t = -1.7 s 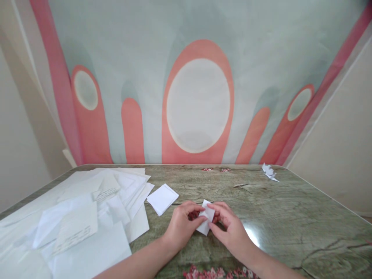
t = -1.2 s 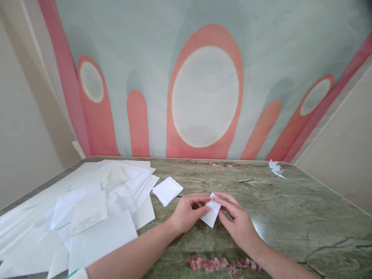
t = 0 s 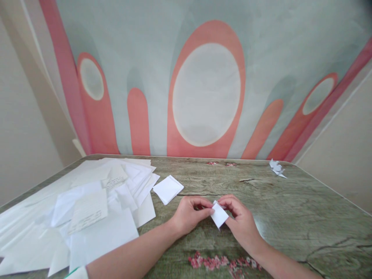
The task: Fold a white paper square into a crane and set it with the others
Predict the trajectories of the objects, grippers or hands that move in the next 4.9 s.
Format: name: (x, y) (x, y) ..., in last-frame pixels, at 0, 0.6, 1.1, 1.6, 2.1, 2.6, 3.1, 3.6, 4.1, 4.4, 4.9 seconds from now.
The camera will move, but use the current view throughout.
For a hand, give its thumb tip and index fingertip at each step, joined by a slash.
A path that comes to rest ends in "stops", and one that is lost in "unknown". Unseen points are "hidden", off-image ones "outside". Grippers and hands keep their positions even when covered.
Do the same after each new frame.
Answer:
small folded white origami paper: (219, 215) (217, 213) (216, 212) (216, 213) (217, 215) (215, 210) (215, 216) (221, 205) (217, 208) stops
left hand: (214, 212)/(215, 210) (214, 209)/(212, 208) (213, 207)/(210, 206) (212, 207)/(208, 204) (213, 208)/(210, 206) (212, 205)/(208, 202) (211, 208)/(211, 208) (213, 208)/(217, 203) (213, 206)/(215, 205) (213, 206)/(212, 206) (211, 209)/(211, 210)
right hand: (218, 212)/(219, 208) (219, 211)/(220, 208) (220, 208)/(220, 203) (219, 208)/(219, 211) (217, 210)/(219, 213) (222, 202)/(220, 210) (219, 207)/(219, 214) (228, 200)/(225, 201) (225, 207)/(222, 208) (223, 210)/(219, 210) (221, 211)/(216, 210)

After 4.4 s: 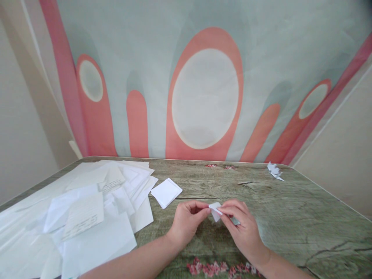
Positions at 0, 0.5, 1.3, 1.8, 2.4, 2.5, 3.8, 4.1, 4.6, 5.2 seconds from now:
small folded white origami paper: (216, 211) (214, 210) (213, 211) (212, 211) (212, 212) (212, 212) (212, 217) (211, 221) (212, 222) (215, 219)
right hand: (222, 214)/(218, 214) (220, 215)/(215, 214) (219, 216)/(212, 211) (219, 215)/(213, 211) (217, 215)/(211, 212) (217, 216)/(211, 212) (217, 215)/(211, 214) (217, 218)/(212, 220) (217, 218)/(212, 218) (214, 222)/(214, 215)

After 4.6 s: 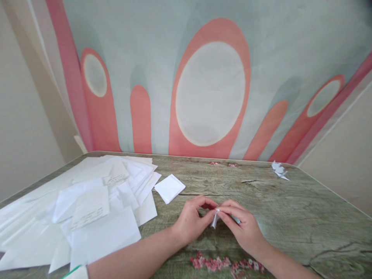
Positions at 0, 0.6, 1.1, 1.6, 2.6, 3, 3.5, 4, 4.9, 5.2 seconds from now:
small folded white origami paper: (216, 218) (218, 216) (218, 215) (217, 218) (223, 210) (224, 209) (227, 213) (224, 220) (220, 206) (219, 205)
left hand: (216, 212)/(218, 209) (214, 213)/(217, 208) (215, 209)/(218, 209) (217, 207)/(218, 211) (222, 214)/(222, 209) (223, 217)/(223, 211) (218, 209)/(222, 202) (221, 215)/(223, 218) (214, 202)/(218, 199) (221, 224)/(216, 195)
right hand: (221, 215)/(215, 214) (218, 219)/(217, 211) (217, 214)/(218, 214) (218, 216)/(218, 214) (223, 210)/(222, 215) (226, 209)/(223, 211) (228, 210)/(220, 209) (222, 217)/(217, 216) (226, 207)/(226, 209) (227, 208)/(227, 209)

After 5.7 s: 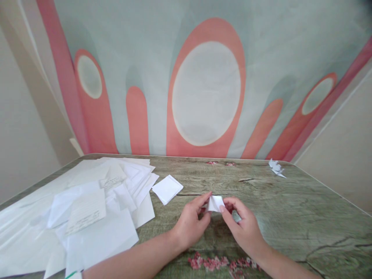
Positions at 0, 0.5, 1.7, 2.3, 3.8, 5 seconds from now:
small folded white origami paper: (216, 204) (211, 207) (216, 214) (216, 208) (219, 205) (212, 211)
left hand: (209, 213)/(214, 194) (211, 206)/(219, 198) (212, 211)/(222, 203) (210, 212)/(212, 195) (213, 213)/(218, 203) (215, 209)/(211, 200)
right hand: (222, 209)/(222, 207) (220, 208)/(217, 204) (219, 209)/(214, 214) (221, 209)/(216, 209) (229, 210)/(226, 209) (223, 213)/(219, 214)

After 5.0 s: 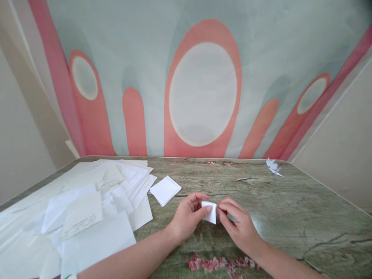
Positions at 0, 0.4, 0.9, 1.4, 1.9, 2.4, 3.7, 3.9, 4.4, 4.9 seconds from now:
left hand: (213, 210)/(209, 201) (213, 210)/(210, 204) (215, 211)/(214, 209) (208, 201)/(205, 201) (215, 216)/(206, 201) (212, 215)/(208, 203) (212, 216)/(211, 205) (213, 216)/(210, 205) (211, 215)/(212, 208) (212, 212)/(213, 212)

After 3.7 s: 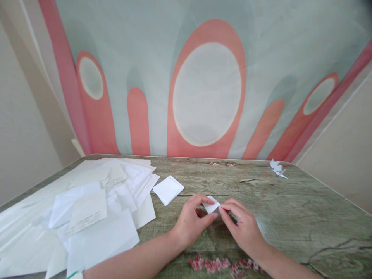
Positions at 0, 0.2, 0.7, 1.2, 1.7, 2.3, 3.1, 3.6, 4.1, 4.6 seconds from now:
small folded white origami paper: (212, 205) (211, 205) (213, 208) (216, 210) (217, 214) (217, 214) (214, 212) (215, 215) (213, 216) (212, 216)
left hand: (215, 216)/(214, 205) (215, 216)/(212, 205) (214, 215)/(214, 209) (215, 212)/(216, 212) (214, 212)/(214, 213) (218, 213)/(218, 212) (213, 208)/(218, 209) (214, 207)/(218, 210) (214, 210)/(218, 211) (212, 211)/(213, 203)

